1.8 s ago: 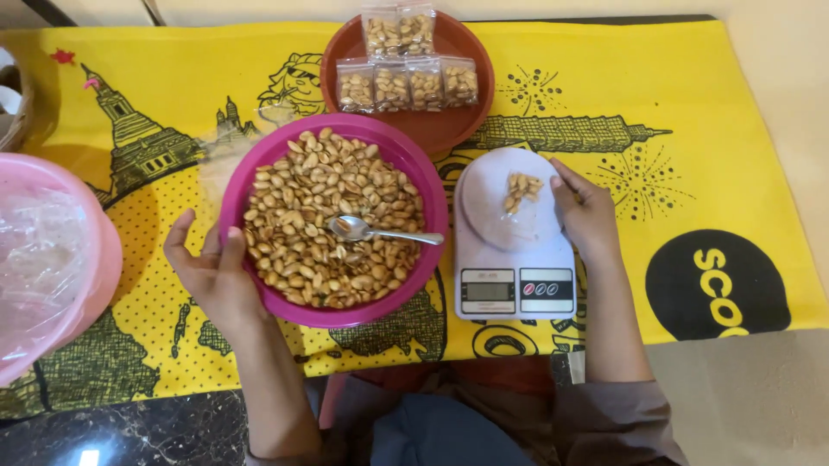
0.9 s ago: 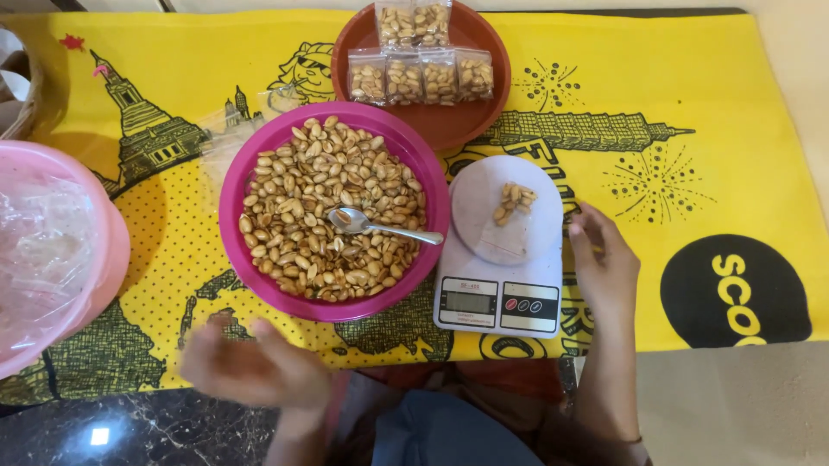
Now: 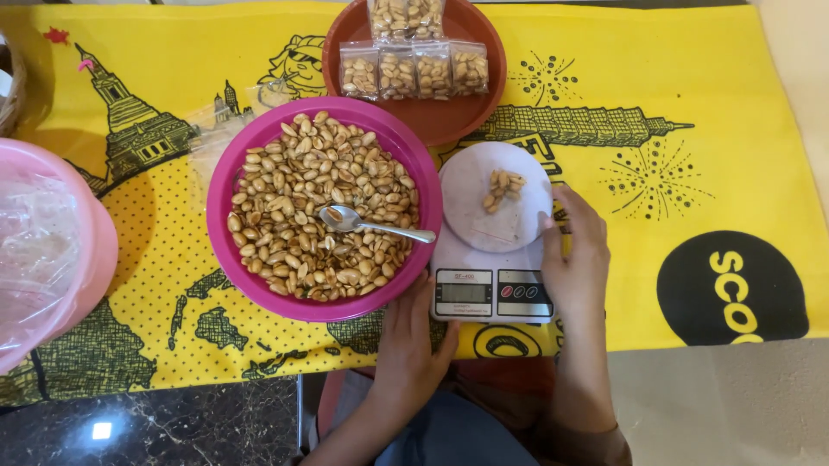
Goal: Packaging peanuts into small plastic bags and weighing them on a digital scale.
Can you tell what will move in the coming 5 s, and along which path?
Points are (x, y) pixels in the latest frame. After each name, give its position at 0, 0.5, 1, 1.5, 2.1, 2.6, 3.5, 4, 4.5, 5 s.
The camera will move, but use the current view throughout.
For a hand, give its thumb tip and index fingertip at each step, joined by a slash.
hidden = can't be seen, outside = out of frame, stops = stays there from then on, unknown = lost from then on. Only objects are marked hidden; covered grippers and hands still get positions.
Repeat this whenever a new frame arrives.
small zip bag filled with peanuts: (500, 201) (494, 200) (494, 201) (499, 205) (499, 206) (497, 215) (488, 306) (481, 307) (487, 311) (471, 310)
left hand: (458, 321)/(432, 280) (451, 324)/(434, 288) (451, 326)/(435, 288) (450, 326)/(432, 290) (444, 325)/(427, 290) (446, 327)/(437, 297) (480, 332)/(467, 287) (478, 338)/(459, 304) (482, 341)/(460, 299) (475, 330)/(468, 307)
right hand: (549, 222)/(554, 190) (542, 219)/(509, 178) (539, 219)/(505, 179) (557, 217)/(533, 185) (549, 239)/(532, 209) (505, 258)/(496, 240) (493, 335)/(514, 285) (492, 338)/(509, 284) (489, 339)/(504, 295) (480, 350)/(495, 299)

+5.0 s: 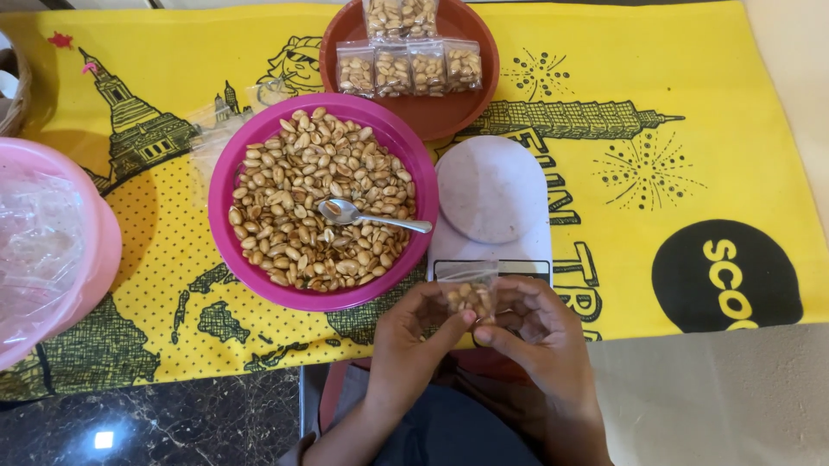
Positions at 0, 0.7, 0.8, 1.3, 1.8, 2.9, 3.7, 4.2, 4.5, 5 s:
small zip bag filled with peanuts: (468, 295) (477, 307) (477, 307) (484, 325) (476, 331) (476, 324) (478, 313) (477, 304) (478, 315) (478, 331)
left hand: (472, 314)/(464, 292) (464, 311)/(474, 305) (472, 317)/(480, 306) (481, 325)/(479, 307) (469, 319)/(472, 308) (469, 322)/(471, 308) (456, 310)/(462, 301) (466, 314)/(466, 299) (464, 315)/(466, 311) (471, 332)/(473, 323)
right hand: (477, 334)/(492, 285) (491, 321)/(505, 279) (490, 326)/(503, 278) (490, 317)/(487, 308) (477, 329)/(473, 307) (478, 338)/(474, 312) (479, 317)/(476, 301) (499, 302)/(496, 281) (485, 327)/(485, 297) (489, 335)/(488, 317)

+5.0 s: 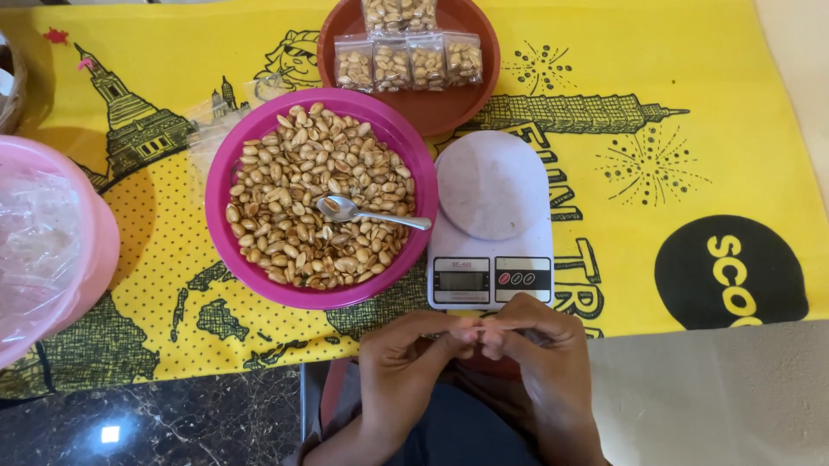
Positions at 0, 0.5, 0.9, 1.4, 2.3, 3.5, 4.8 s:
small zip bag filled with peanuts: (477, 330) (473, 326) (472, 326) (470, 329) (490, 342) (497, 333) (479, 316)
left hand: (470, 331)/(471, 321) (471, 343)/(442, 306) (463, 341)/(428, 300) (475, 344)/(411, 280) (465, 341)/(413, 271) (479, 354)/(459, 286) (475, 346)/(454, 283)
right hand: (488, 334)/(487, 316) (488, 340)/(491, 326) (501, 338)/(484, 327) (489, 348)/(481, 326) (525, 337)/(513, 323) (490, 338)/(482, 322) (488, 344)/(489, 312)

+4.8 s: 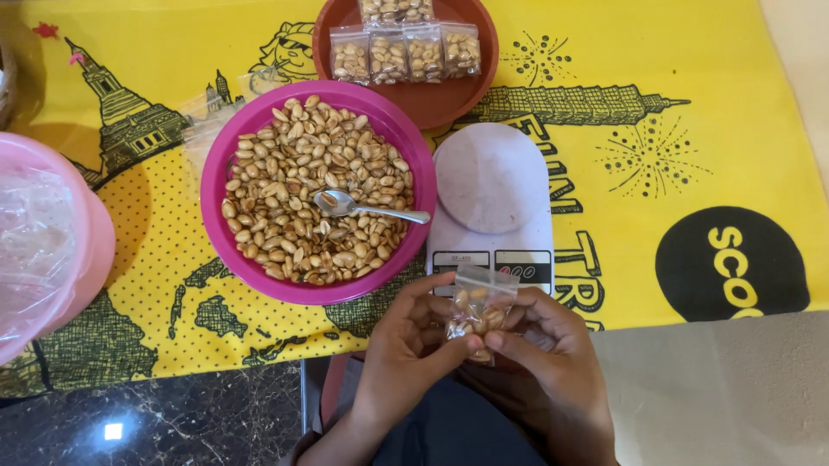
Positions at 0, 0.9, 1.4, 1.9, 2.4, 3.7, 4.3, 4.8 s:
small zip bag filled with peanuts: (479, 311) (464, 312) (458, 300) (464, 299) (456, 303) (457, 291) (456, 294) (463, 299)
right hand: (488, 338)/(489, 306) (477, 322)/(477, 325) (482, 341)/(479, 311) (482, 331)/(491, 309) (479, 324)/(489, 290) (474, 328)/(496, 281) (482, 319)/(494, 297) (477, 324)/(491, 298)

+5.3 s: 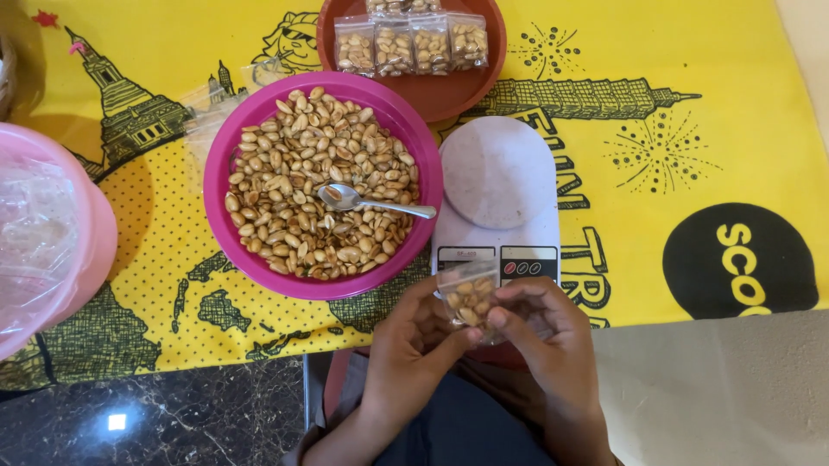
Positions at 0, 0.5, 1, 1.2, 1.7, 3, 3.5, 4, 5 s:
small zip bag filled with peanuts: (471, 302) (475, 308) (474, 309) (480, 313) (473, 309) (370, 24) (388, 44) stops
left hand: (479, 332)/(455, 274) (471, 320)/(463, 303) (473, 324)/(463, 290) (476, 326)/(470, 294) (467, 316)/(463, 315) (323, 273)/(339, 293) (140, 163)/(164, 181) (205, 107)/(185, 82) (194, 98)/(172, 77)
right hand: (494, 313)/(499, 299) (494, 319)/(504, 305) (485, 324)/(505, 284) (490, 324)/(508, 287) (483, 320)/(488, 299) (352, 20)/(344, 23) (389, 186)/(402, 170) (412, 213)/(417, 204) (428, 232)/(434, 210)

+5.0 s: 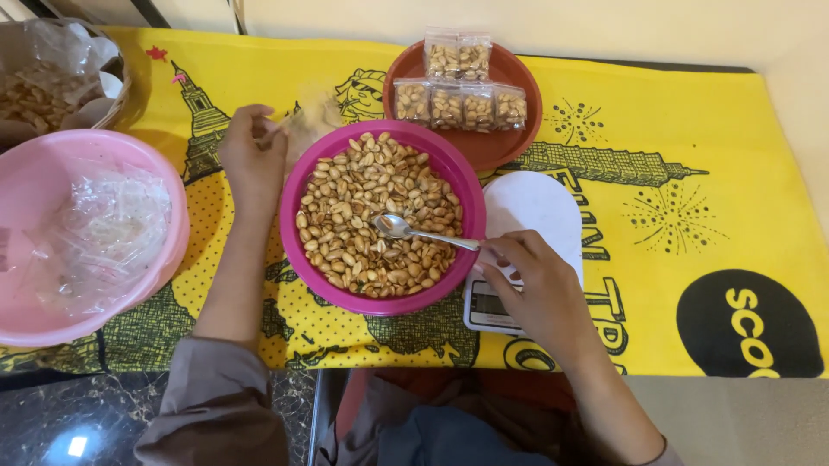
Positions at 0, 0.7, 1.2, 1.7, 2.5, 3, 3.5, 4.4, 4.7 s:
empty clear zip bag: (280, 127) (258, 129) (253, 130) (466, 345) (501, 325) (494, 332) (493, 317) (481, 359) (475, 351)
left hand: (281, 134)/(269, 116) (273, 137)/(252, 123) (237, 127)/(255, 118) (476, 352)/(462, 357) (499, 373)/(497, 363) (484, 362)/(476, 355) (476, 355)/(479, 329) (459, 353)/(449, 327) (470, 366)/(437, 313)
right hand: (479, 267)/(485, 249) (473, 267)/(477, 248) (483, 275)/(477, 246) (488, 352)/(480, 342) (493, 372)/(519, 363) (495, 363)/(512, 363) (508, 353)/(497, 344) (527, 364)/(520, 339) (519, 359)/(509, 336)

